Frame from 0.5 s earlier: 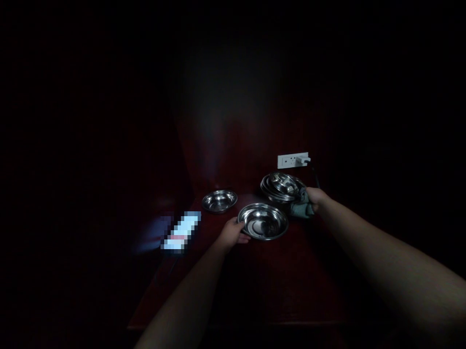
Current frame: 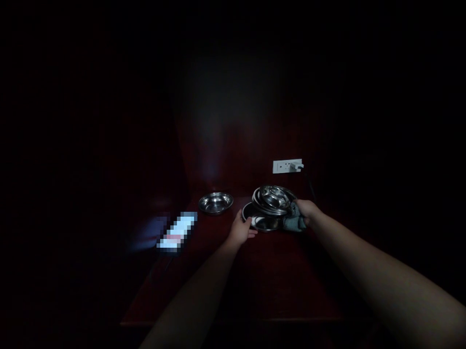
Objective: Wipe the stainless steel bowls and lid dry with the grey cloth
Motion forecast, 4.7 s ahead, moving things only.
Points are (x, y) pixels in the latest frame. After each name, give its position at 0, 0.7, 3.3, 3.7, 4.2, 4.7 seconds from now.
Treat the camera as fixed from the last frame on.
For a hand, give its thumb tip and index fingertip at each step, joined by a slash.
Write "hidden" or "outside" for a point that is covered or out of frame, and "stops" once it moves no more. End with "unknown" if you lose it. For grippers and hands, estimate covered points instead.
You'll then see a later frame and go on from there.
grey cloth: (294, 219) (291, 218) (279, 216) (279, 214) (283, 202) (260, 203)
stainless steel bowl: (216, 203) (216, 203) (219, 208) (223, 214) (234, 221) (253, 239)
left hand: (251, 216)/(242, 209) (251, 212)/(245, 206) (225, 221)/(227, 220) (229, 227)/(230, 224) (219, 230)/(228, 235) (233, 227)/(245, 233)
right hand: (286, 198)/(286, 199) (285, 201)/(288, 203) (289, 195)/(280, 199) (290, 198)/(289, 198) (296, 193)/(302, 189) (265, 211)/(261, 207)

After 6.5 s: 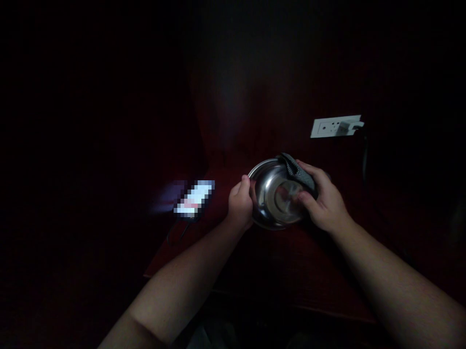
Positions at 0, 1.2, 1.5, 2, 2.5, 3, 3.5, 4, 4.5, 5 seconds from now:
grey cloth: (300, 174) (304, 178) (301, 176) (313, 181) (313, 185) (305, 187) (302, 187) (305, 187) (315, 185) (296, 198)
stainless steel bowl: (277, 194) (279, 189) (279, 186) (286, 189) (287, 189) (284, 191) (283, 194) (280, 190) (287, 194) (282, 204)
left hand: (246, 175)/(254, 187) (247, 179)/(254, 197) (248, 183)/(255, 201) (257, 195)/(264, 211) (260, 197)/(269, 211) (257, 190)/(266, 211) (259, 189)/(265, 211) (250, 192)/(260, 213) (271, 209)/(279, 197) (263, 183)/(268, 199)
right hand: (296, 194)/(299, 164) (300, 187)/(301, 159) (300, 186)/(299, 161) (310, 186)/(308, 159) (309, 196)/(309, 160) (313, 197)/(305, 164) (308, 189)/(299, 162) (311, 180)/(301, 167) (314, 184)/(310, 159) (292, 204)/(292, 168)

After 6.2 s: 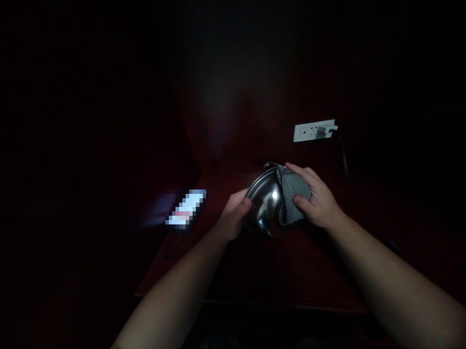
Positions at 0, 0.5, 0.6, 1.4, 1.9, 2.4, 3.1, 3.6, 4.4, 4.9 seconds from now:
grey cloth: (293, 194) (291, 195) (290, 194) (291, 188) (288, 188) (286, 189) (288, 190) (290, 193) (296, 190) (280, 198)
stainless steel bowl: (271, 202) (272, 202) (271, 201) (271, 196) (268, 196) (267, 195) (268, 191) (269, 193) (276, 195) (269, 199)
left hand: (249, 197)/(268, 197) (247, 188)/(252, 208) (246, 189)/(253, 209) (244, 192)/(254, 210) (242, 192)/(250, 211) (242, 193)/(252, 210) (243, 195)/(257, 211) (244, 197)/(256, 215) (253, 203)/(264, 218) (254, 201)/(264, 216)
right hand: (291, 199)/(287, 164) (288, 199)/(284, 166) (289, 199)/(284, 167) (294, 191)/(294, 167) (291, 186)/(284, 174) (288, 187)/(282, 177) (288, 188)/(283, 172) (295, 183)/(281, 177) (303, 185)/(291, 169) (279, 206)/(283, 166)

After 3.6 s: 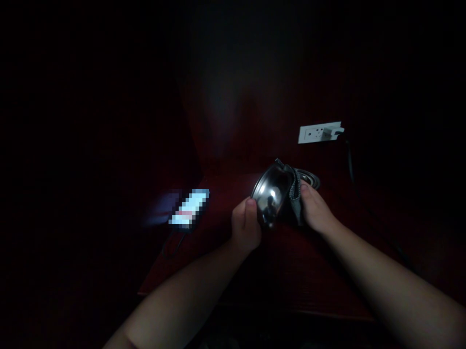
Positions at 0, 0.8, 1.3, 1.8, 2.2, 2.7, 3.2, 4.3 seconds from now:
grey cloth: (295, 195) (302, 193) (285, 200) (283, 203) (293, 197) (286, 199) (277, 200) (271, 194)
stainless steel bowl: (273, 195) (280, 197) (274, 201) (272, 201) (277, 198) (267, 192) (256, 185) (264, 182)
left hand: (249, 199)/(260, 216) (258, 204)/(269, 220) (258, 203)/(269, 218) (262, 200)/(266, 220) (255, 199)/(264, 219) (240, 192)/(256, 208) (227, 187)/(244, 194) (248, 190)/(268, 192)
right hand: (300, 186)/(286, 179) (309, 188)/(296, 171) (285, 208)/(289, 168) (282, 203)/(282, 170) (295, 189)/(289, 168) (287, 190)/(287, 172) (275, 203)/(284, 173) (269, 211)/(268, 183)

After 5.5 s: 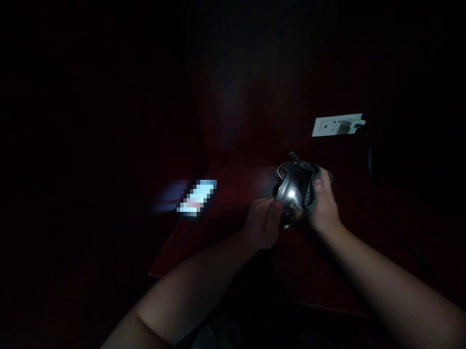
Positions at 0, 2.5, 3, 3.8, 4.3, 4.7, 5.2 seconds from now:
grey cloth: (311, 188) (314, 203) (316, 203) (319, 203) (318, 197) (316, 197) (308, 201)
stainless steel bowl: (294, 196) (296, 194) (296, 194) (297, 195) (291, 194) (288, 195) (284, 200)
left hand: (279, 202)/(297, 219) (273, 209)/(279, 222) (272, 211)/(278, 221) (275, 210)/(274, 226) (282, 215)/(286, 203) (259, 193)/(277, 189) (256, 183)/(264, 203)
right hand: (315, 180)/(304, 168) (317, 181)/(302, 187) unknown

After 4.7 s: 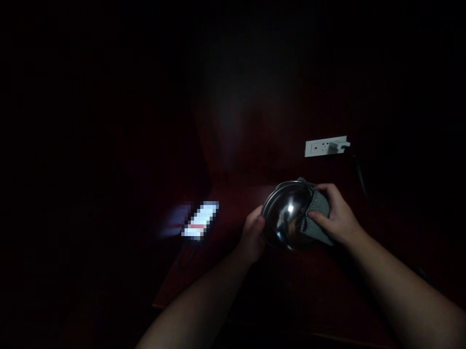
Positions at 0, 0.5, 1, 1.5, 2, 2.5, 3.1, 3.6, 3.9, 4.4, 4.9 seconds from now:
grey cloth: (317, 216) (310, 221) (305, 217) (315, 216) (319, 211) (315, 217) (310, 218) stops
left hand: (264, 215)/(279, 210) (259, 205)/(268, 224) (256, 212)/(267, 233) (266, 214)/(275, 232) (279, 223)/(283, 206) (273, 211)/(284, 223) (264, 205)/(272, 225) (256, 204)/(269, 220) (264, 207)/(271, 223) stops
right hand: (306, 210)/(314, 192) (299, 212)/(304, 193) (301, 205)/(302, 196) (312, 201)/(308, 195) (311, 204)/(319, 190) (304, 212)/(311, 196) (302, 210)/(309, 197) (304, 205)/(309, 196) stops

